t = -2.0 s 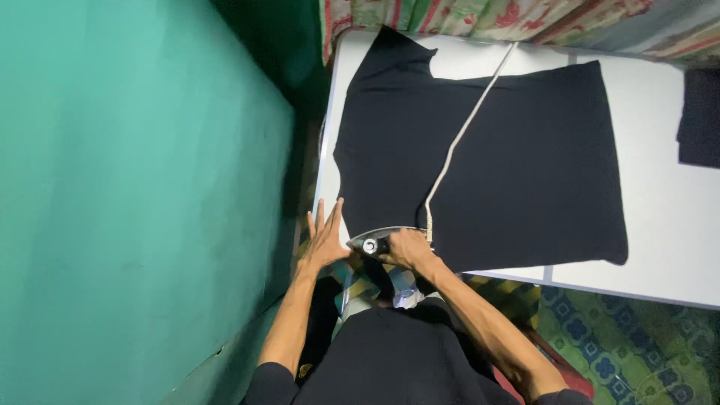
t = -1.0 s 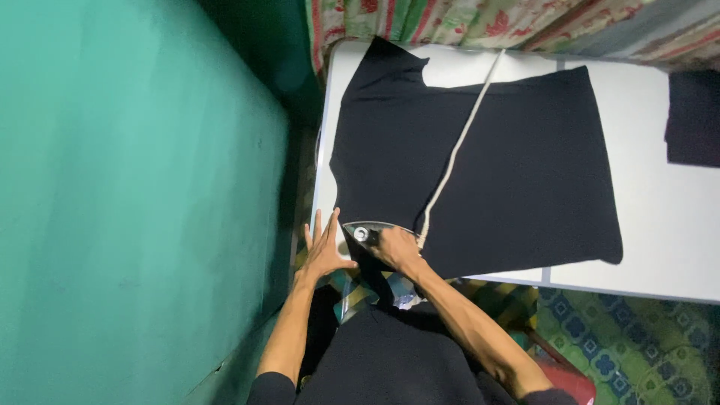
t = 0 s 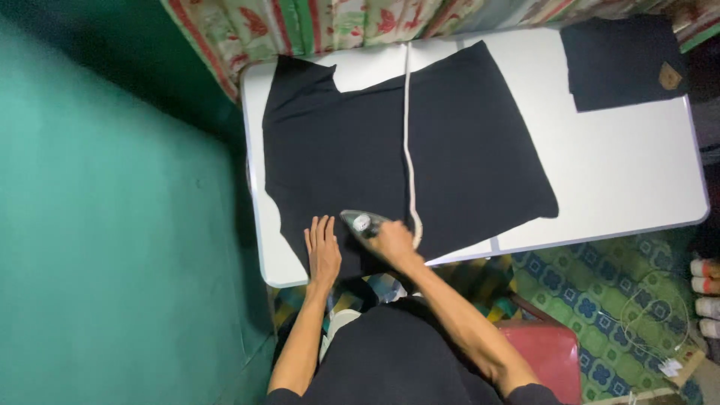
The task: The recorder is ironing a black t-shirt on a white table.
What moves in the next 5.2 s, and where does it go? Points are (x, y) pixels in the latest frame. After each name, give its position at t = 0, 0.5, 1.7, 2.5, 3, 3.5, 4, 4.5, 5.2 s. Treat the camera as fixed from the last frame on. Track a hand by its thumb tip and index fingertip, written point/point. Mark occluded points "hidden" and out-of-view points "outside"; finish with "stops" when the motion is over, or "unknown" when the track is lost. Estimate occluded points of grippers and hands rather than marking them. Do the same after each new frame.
green and black corded iron: (372, 233) (493, 197) (555, 183) (557, 165) (496, 176) (520, 165) (337, 212) (439, 165) (344, 216)
left hand: (334, 236)/(333, 218) (345, 230)/(326, 209) (354, 234)/(324, 227) (362, 236)/(338, 226) (446, 218)/(429, 194) (334, 222)/(324, 208) (301, 213)/(291, 194) stops
right hand: (367, 242)/(383, 239) (492, 194)/(502, 199) (550, 179)/(563, 185) (550, 156)/(562, 164) (490, 180)/(505, 184) (516, 157)/(533, 164) (337, 221)/(353, 217) (436, 163)/(451, 167) (339, 227)/(354, 222)

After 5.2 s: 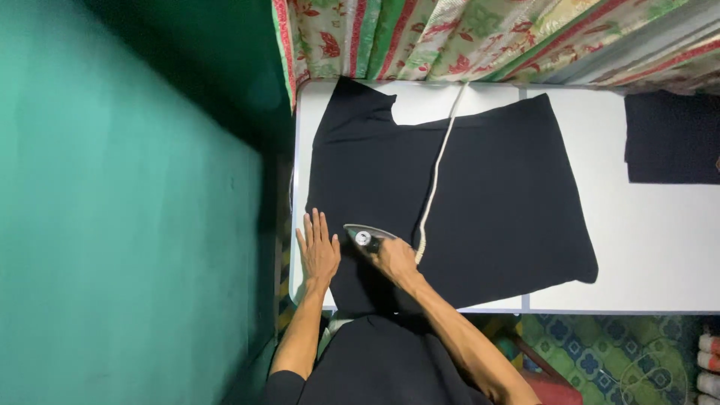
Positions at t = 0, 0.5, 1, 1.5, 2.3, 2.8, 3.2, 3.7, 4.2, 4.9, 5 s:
green and black corded iron: (375, 245) (486, 231) (377, 274) (501, 244) (494, 261) (458, 263) (349, 278) (414, 258) (376, 266) (485, 251) (454, 246)
left hand: (335, 235)/(323, 213) (334, 235)/(324, 212) (340, 275)/(334, 254) (352, 273)/(334, 250) (395, 279)/(380, 257) (350, 285)/(351, 267) (317, 278)/(309, 255) (329, 274)/(320, 251) (344, 269)/(344, 245) (362, 265)/(345, 241) (376, 260)/(364, 237)
right hand: (369, 256)/(383, 252) (480, 226)/(495, 234) (373, 290)/(384, 284) (497, 242)/(510, 244) (498, 261)/(507, 262) (460, 267)/(473, 266) (344, 290)/(358, 286) (415, 263)/(427, 264) (374, 279)/(387, 274) (475, 245)/(496, 251) (451, 252)/(466, 253)

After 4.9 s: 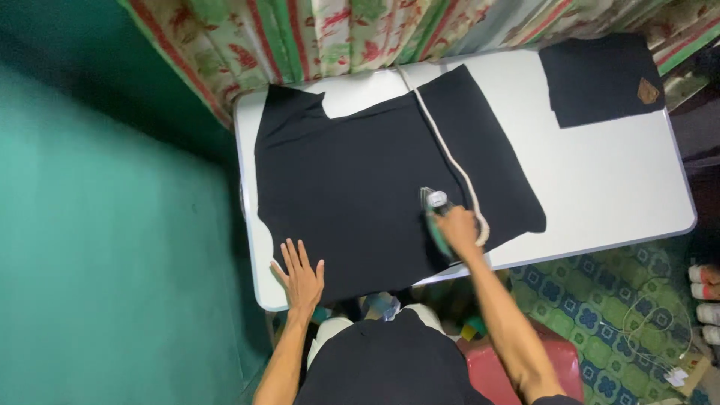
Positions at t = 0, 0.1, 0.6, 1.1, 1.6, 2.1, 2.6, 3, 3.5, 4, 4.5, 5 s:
green and black corded iron: (440, 222) (410, 224) (463, 215) (494, 193) (537, 190) (488, 194) (532, 174) (356, 227) (364, 203) (376, 199) (391, 205) (424, 193)
left hand: (323, 260)/(301, 241) (336, 253)/(319, 233) (335, 247)/(314, 233) (376, 239)/(355, 222) (369, 249)/(352, 233) (429, 231)/(417, 209) (342, 249)/(333, 233) (289, 243)/(279, 226) (289, 241)/(272, 224) (286, 236)/(277, 220) (311, 234)/(290, 217) (340, 227)/(329, 205)
right hand: (429, 218)/(452, 219) (408, 230)/(424, 228) (464, 220)/(474, 219) (493, 197)/(502, 198) (533, 183)/(543, 190) (485, 192)/(493, 195) (522, 162)/(538, 170) (360, 236)/(372, 231) (365, 211)/(385, 209) (377, 206)/(392, 205) (391, 214)/(407, 214) (421, 202)/(434, 202)

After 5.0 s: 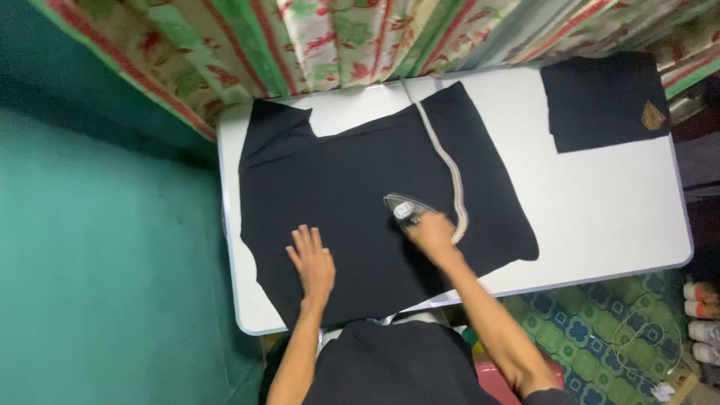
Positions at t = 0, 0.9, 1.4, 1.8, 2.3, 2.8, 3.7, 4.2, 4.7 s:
green and black corded iron: (413, 218) (483, 216) (507, 218) (491, 203) (524, 170) (459, 198) (398, 221) (454, 190) (299, 231)
left hand: (326, 251)/(314, 228) (399, 255)/(385, 237) (381, 260)/(360, 244) (409, 241)/(389, 222) (365, 261)/(348, 246) (431, 227)/(420, 206) (366, 232)/(352, 213) (301, 260)/(293, 243) (258, 236)/(243, 220)
right hand: (409, 228)/(423, 227) (487, 224)/(493, 226) (509, 218)/(520, 221) (486, 208)/(498, 207) (518, 165)/(531, 169) (457, 207)/(467, 202) (400, 226)/(409, 222) (445, 182)/(463, 190) (302, 241)/(312, 235)

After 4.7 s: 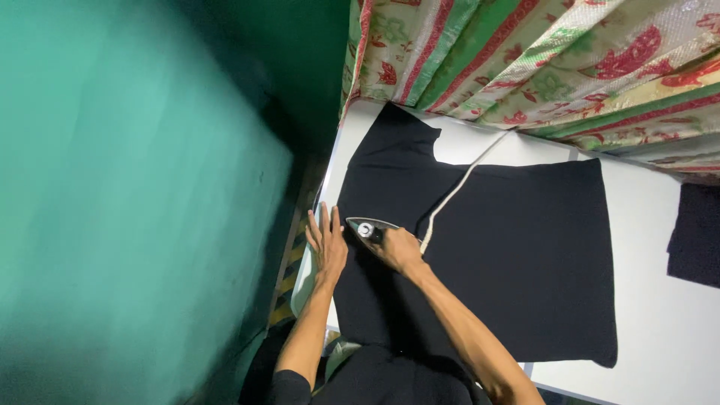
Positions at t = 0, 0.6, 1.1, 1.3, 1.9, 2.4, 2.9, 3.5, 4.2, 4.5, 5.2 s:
green and black corded iron: (377, 237) (429, 221) (403, 211) (423, 214) (432, 211) (449, 214) (537, 220) (529, 213) (578, 217) (524, 271) (548, 286)
left hand: (341, 227)/(336, 206) (336, 219)/(332, 202) (340, 214)/(334, 216) (339, 216)/(334, 217) (355, 194)/(353, 171) (375, 205)/(379, 182) (395, 210)/(383, 183) (462, 215)/(464, 194) (444, 227)/(438, 203) (479, 273)/(479, 252) (465, 301)/(458, 275)
right hand: (377, 249)/(386, 246) (426, 229)/(440, 231) (406, 224)/(420, 223) (422, 219)/(438, 221) (429, 220)/(446, 225) (445, 220)/(461, 227) (535, 215)/(547, 225) (524, 220)/(535, 224) (586, 227)/(591, 231) (519, 283)/(526, 281) (555, 301)/(552, 299)

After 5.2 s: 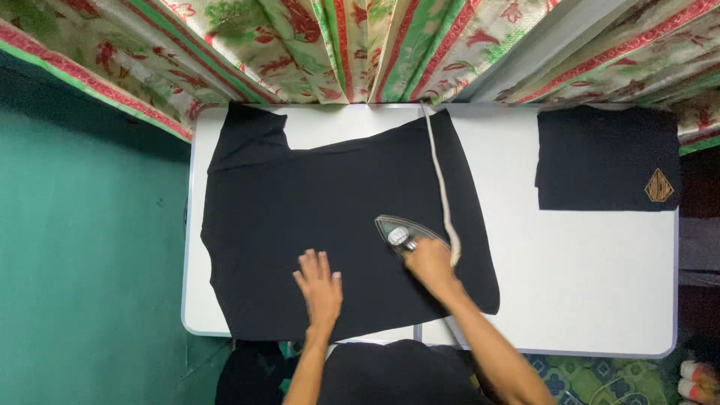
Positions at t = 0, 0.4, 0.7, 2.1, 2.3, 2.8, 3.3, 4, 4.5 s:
green and black corded iron: (407, 240) (455, 245) (478, 244) (388, 291) (427, 286) (470, 270) (477, 255) (439, 282) (470, 271)
left hand: (336, 275)/(320, 252) (322, 290)/(309, 269) (297, 298)/(277, 282) (362, 304)/(352, 279) (342, 304)/(331, 280) (357, 296)/(341, 276) (376, 298)/(361, 277) (389, 298)/(376, 275) (283, 319)/(274, 301)
right hand: (414, 253)/(415, 250) (451, 244)/(464, 258) (472, 239)/(490, 252) (383, 300)/(393, 297) (425, 289)/(437, 289) (465, 278)/(475, 275) (472, 252)/(487, 258) (439, 292)/(449, 291) (464, 269)/(480, 274)

